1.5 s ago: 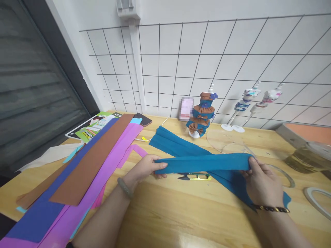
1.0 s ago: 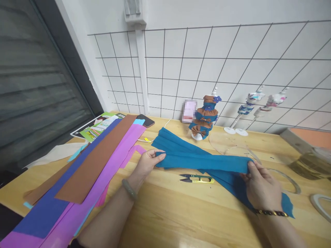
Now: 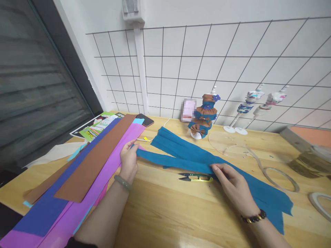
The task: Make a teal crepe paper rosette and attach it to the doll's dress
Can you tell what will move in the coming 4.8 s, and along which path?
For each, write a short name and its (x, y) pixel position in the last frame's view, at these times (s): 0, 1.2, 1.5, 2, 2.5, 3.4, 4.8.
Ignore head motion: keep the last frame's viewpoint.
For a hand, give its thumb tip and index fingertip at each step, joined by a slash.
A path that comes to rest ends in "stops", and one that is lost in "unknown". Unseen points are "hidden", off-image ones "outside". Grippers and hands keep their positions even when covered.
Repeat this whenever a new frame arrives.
wide teal crepe paper strip: (176, 163) (172, 180) (172, 180) (172, 180) (172, 180) (181, 183) (199, 170)
narrow teal paper scrap: (168, 167) (169, 164) (169, 164) (160, 150) (146, 145) (127, 138) (127, 138)
yellow-handled thread snips: (197, 177) (197, 177) (197, 177) (197, 176) (192, 177) (220, 168) (220, 168)
left hand: (140, 143)/(136, 139) (172, 167)/(176, 155) (169, 164)/(175, 161) (155, 149)/(158, 154) unknown
right hand: (212, 169)/(210, 170) (186, 174)/(180, 168) (185, 179)/(177, 172) (201, 210)/(195, 189) (209, 190)/(203, 182) (212, 189)/(206, 182) (214, 184)/(214, 179)

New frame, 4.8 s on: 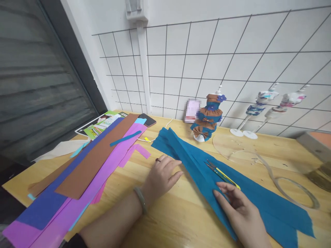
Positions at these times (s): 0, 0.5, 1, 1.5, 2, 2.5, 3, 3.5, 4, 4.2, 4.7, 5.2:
wide teal crepe paper strip: (199, 176) (193, 183) (188, 187) (188, 185) (183, 185) (185, 184) (187, 176) (186, 168) (185, 165) (185, 164) stops
left hand: (183, 174)/(183, 163) (186, 178)/(189, 169) (183, 179)/(190, 178) (180, 175)/(188, 167) (175, 168)/(175, 157) (178, 170)/(185, 157) (184, 180)/(186, 166) (195, 219)/(193, 201) (192, 203)/(194, 195) (192, 199)/(192, 196) (192, 201)/(193, 197) (189, 197)/(194, 195)
right hand: (214, 192)/(216, 186) (205, 203)/(203, 203) (195, 214)/(190, 215) (194, 216)/(188, 218) (193, 215)/(189, 221) (192, 217)/(189, 224) (193, 207)/(190, 213) (195, 208)/(194, 207) (201, 209)/(195, 200) (200, 210)/(192, 198) (201, 203)/(196, 201) (201, 202)/(198, 201)

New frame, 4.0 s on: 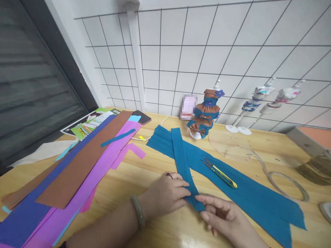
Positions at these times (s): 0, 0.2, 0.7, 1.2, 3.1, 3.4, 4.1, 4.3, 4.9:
left hand: (190, 205)/(191, 196) (190, 201)/(190, 197) (190, 203)/(191, 198) (187, 199)/(192, 197) (191, 193)/(193, 194) (191, 194)/(194, 195) unknown
right hand: (199, 212)/(193, 201) (198, 212)/(190, 199) (199, 205)/(194, 203) (199, 204)/(196, 203) unknown

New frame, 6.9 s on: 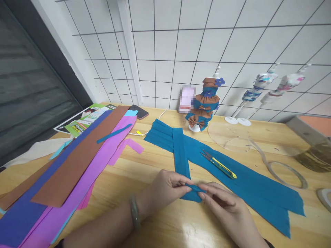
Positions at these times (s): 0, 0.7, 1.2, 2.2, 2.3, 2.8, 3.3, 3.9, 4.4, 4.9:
left hand: (191, 190)/(194, 186) (189, 188)/(193, 189) (190, 190)/(192, 192) (188, 190)/(194, 191) (187, 191)/(194, 191) (192, 193)/(194, 196) (195, 202)/(195, 197) (195, 200)/(196, 200) (191, 194)/(195, 197) (186, 188)/(194, 193)
right hand: (201, 195)/(197, 189) (201, 194)/(197, 193) (201, 195)/(197, 192) (206, 194)/(201, 196) (206, 194)/(200, 195) (203, 194)/(200, 195) (203, 200)/(200, 194) (202, 201)/(199, 191) (203, 200)/(198, 195) (202, 200)/(195, 194)

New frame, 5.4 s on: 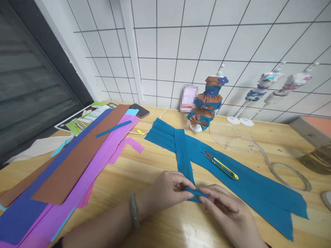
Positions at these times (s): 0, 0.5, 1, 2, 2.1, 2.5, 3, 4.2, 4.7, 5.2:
left hand: (194, 197)/(197, 191) (193, 193)/(195, 191) (193, 192)/(195, 193) (190, 190)/(193, 189) (190, 190)/(193, 189) (187, 189)/(194, 189) (192, 193)/(193, 193) (193, 196)/(197, 199) (188, 192)/(196, 193) (193, 198)/(195, 193)
right hand: (203, 199)/(198, 193) (203, 198)/(200, 198) (202, 198)/(199, 197) (205, 197)/(201, 193) (205, 197)/(200, 192) (207, 196)/(202, 194) (206, 199)/(202, 198) (207, 202)/(207, 206) (206, 201)/(199, 200) (201, 202)/(196, 194)

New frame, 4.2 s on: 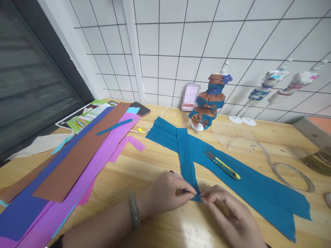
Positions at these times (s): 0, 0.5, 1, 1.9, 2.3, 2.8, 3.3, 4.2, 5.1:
left hand: (194, 196)/(198, 199) (189, 191)/(197, 192) (194, 198)/(197, 193) (195, 197)/(196, 194) (195, 197)/(197, 197) (191, 192)/(195, 191) (188, 189)/(194, 189) (193, 198)/(197, 189) (195, 196)/(197, 200)
right hand: (208, 202)/(208, 206) (208, 201)/(201, 199) (203, 201)/(197, 193) (203, 201)/(198, 199) (202, 201)/(198, 198) (206, 198)/(201, 195) (207, 197)/(204, 196) (206, 202)/(202, 197) (205, 203)/(200, 194)

